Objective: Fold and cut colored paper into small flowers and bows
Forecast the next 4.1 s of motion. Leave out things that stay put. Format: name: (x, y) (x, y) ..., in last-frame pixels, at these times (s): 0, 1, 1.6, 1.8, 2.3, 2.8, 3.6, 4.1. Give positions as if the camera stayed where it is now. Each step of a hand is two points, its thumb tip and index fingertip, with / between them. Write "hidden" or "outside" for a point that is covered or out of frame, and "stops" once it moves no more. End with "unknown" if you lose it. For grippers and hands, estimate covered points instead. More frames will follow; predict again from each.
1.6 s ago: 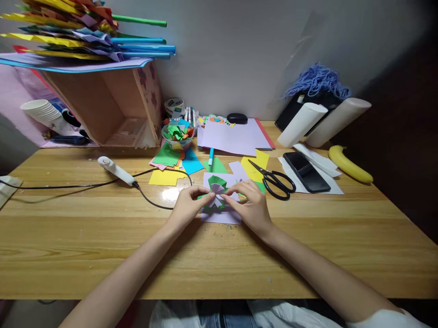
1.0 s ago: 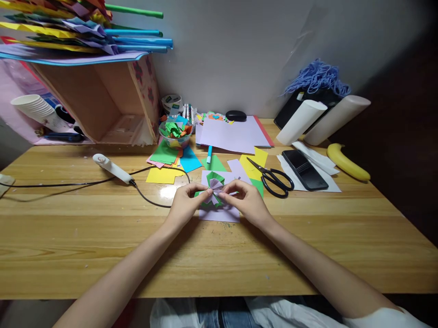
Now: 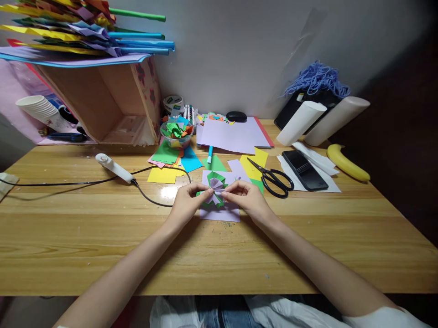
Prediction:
green and lavender paper bow: (216, 191) (217, 193) (219, 196) (219, 197) (221, 191) (223, 189) (220, 191) (225, 185)
left hand: (214, 191)/(213, 192) (218, 193)/(214, 197) (220, 197)/(219, 198) (220, 199)/(219, 199) (220, 193)/(217, 190) (224, 199)/(214, 186) (221, 199)/(214, 186) (219, 196)/(207, 185)
right hand: (222, 194)/(226, 193) (221, 191)/(227, 181) (221, 191)/(224, 194) (220, 191)/(227, 196) (222, 189)/(220, 186) (224, 188)/(222, 186) (221, 190)/(224, 191) (228, 183)/(228, 183)

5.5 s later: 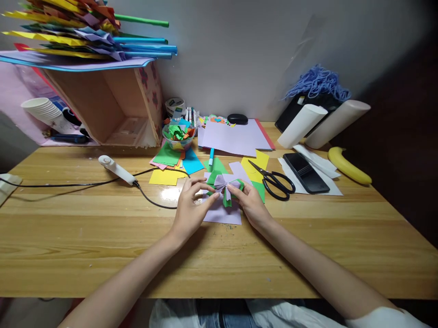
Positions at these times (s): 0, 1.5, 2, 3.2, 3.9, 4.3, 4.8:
green and lavender paper bow: (225, 188) (219, 201) (219, 196) (265, 158) stops
blue rectangular paper sheet: (192, 162) (192, 162) (192, 162) (192, 162) (192, 162) (188, 160) (209, 174)
right hand: (229, 186)/(226, 183) (221, 195)/(220, 198) (224, 189)/(225, 194) (252, 191)/(254, 180) (230, 176)/(225, 178) (212, 174)/(209, 179) (238, 177)/(232, 168)

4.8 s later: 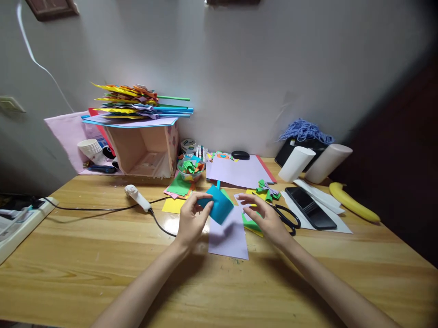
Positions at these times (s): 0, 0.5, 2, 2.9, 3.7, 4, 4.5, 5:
blue rectangular paper sheet: (218, 204) (233, 231) (226, 242) (220, 250) (219, 254) (218, 253) (217, 256) (220, 255)
left hand: (211, 204)/(211, 198) (228, 218)/(226, 222) (227, 219)/(225, 229) (231, 231)/(229, 234) (232, 233)/(227, 242) (232, 233)/(228, 240) (232, 234)/(227, 242) (234, 230)/(231, 238)
right hand: (243, 208)/(237, 199) (235, 215)/(232, 211) (232, 225)/(232, 226) (232, 229)/(236, 232) (232, 226)/(235, 231) (232, 225)/(236, 231) (232, 222)/(237, 231) (233, 220)/(235, 229)

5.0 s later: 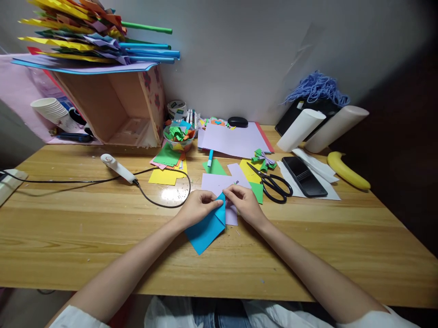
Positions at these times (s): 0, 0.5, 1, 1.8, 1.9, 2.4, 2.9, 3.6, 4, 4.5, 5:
blue rectangular paper sheet: (207, 225) (229, 210) (230, 204) (229, 203) (229, 203) (238, 208) (215, 170) (207, 160) (219, 170) stops
black scissors: (269, 182) (269, 182) (269, 182) (269, 182) (269, 182) (269, 182) (266, 178) (234, 208) (234, 211) stops
left hand: (223, 201)/(219, 208) (218, 193)/(216, 198) (218, 192)/(216, 199) (220, 198)/(221, 203) (218, 197)/(218, 202) (220, 196)/(217, 200) (202, 178)/(202, 182) (193, 175)/(190, 165) (204, 182)/(204, 171) (205, 182)/(205, 171) (204, 181)/(202, 168)
right hand: (223, 191)/(225, 200) (224, 193)/(224, 196) (230, 191)/(228, 193) (228, 196)/(225, 198) (231, 194)/(228, 196) (234, 189)/(231, 192) (270, 186)/(273, 182) (240, 203)/(220, 211) (234, 205)/(217, 217) (234, 203)/(218, 218) (231, 207)/(220, 218)

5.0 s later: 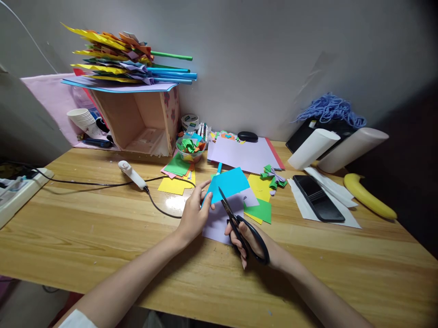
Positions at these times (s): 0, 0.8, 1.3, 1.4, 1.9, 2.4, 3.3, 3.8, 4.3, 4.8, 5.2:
blue rectangular paper sheet: (228, 186) (223, 187) (227, 193) (228, 192) (219, 192) (228, 197) (222, 197) stops
small blue paper square: hidden hidden hidden hidden hidden hidden (212, 202) (223, 215) (226, 211) (231, 213) (233, 213)
black scissors: (239, 227) (236, 225) (236, 228) (235, 227) (233, 226) (232, 226) (254, 200) (258, 200) stops
left hand: (212, 194)/(211, 181) (210, 190)/(211, 191) (214, 192)/(205, 206) (214, 192)/(206, 205) (214, 191)/(205, 205) (220, 196)/(212, 209) (215, 196)/(206, 209) (227, 209)/(220, 218) (232, 217)/(231, 204) (236, 222)/(239, 210) (239, 223)/(243, 212)
right hand: (238, 223)/(226, 234) (231, 224)/(232, 234) (240, 222)/(224, 239) (238, 223)/(225, 238) (232, 228)/(230, 238) (234, 230)/(226, 235) (255, 202)/(259, 199) (225, 218)/(230, 229) (232, 212)/(234, 218) (234, 212)/(238, 220) (236, 213)/(241, 221)

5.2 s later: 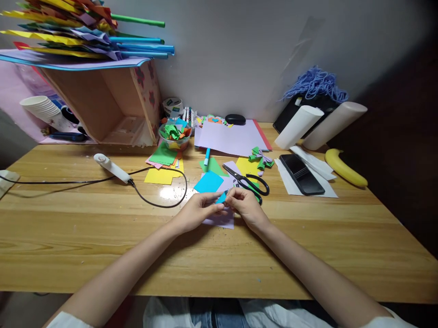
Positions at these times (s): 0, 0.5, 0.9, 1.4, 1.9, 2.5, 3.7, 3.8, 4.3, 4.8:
small blue paper square: (221, 198) (221, 197) (222, 196) (219, 197) (218, 196) (211, 196) (216, 194) (214, 200) (212, 200) (217, 198)
left hand: (227, 207)/(231, 195) (227, 207)/(229, 193) (227, 207)/(228, 193) (226, 206)/(231, 194) (224, 207)/(228, 202) (214, 193)/(212, 198) (219, 196)/(219, 197) (217, 195)/(217, 196) (220, 200)/(218, 201) (224, 202)/(223, 203)
right hand: (224, 197)/(229, 204) (225, 196)/(229, 203) (222, 200)/(227, 202) (220, 200)/(225, 198) (220, 201)/(223, 198) (223, 201)/(224, 196) (226, 202)/(223, 201) (226, 203)/(221, 203) (221, 203)/(222, 205) (223, 197)/(227, 201)

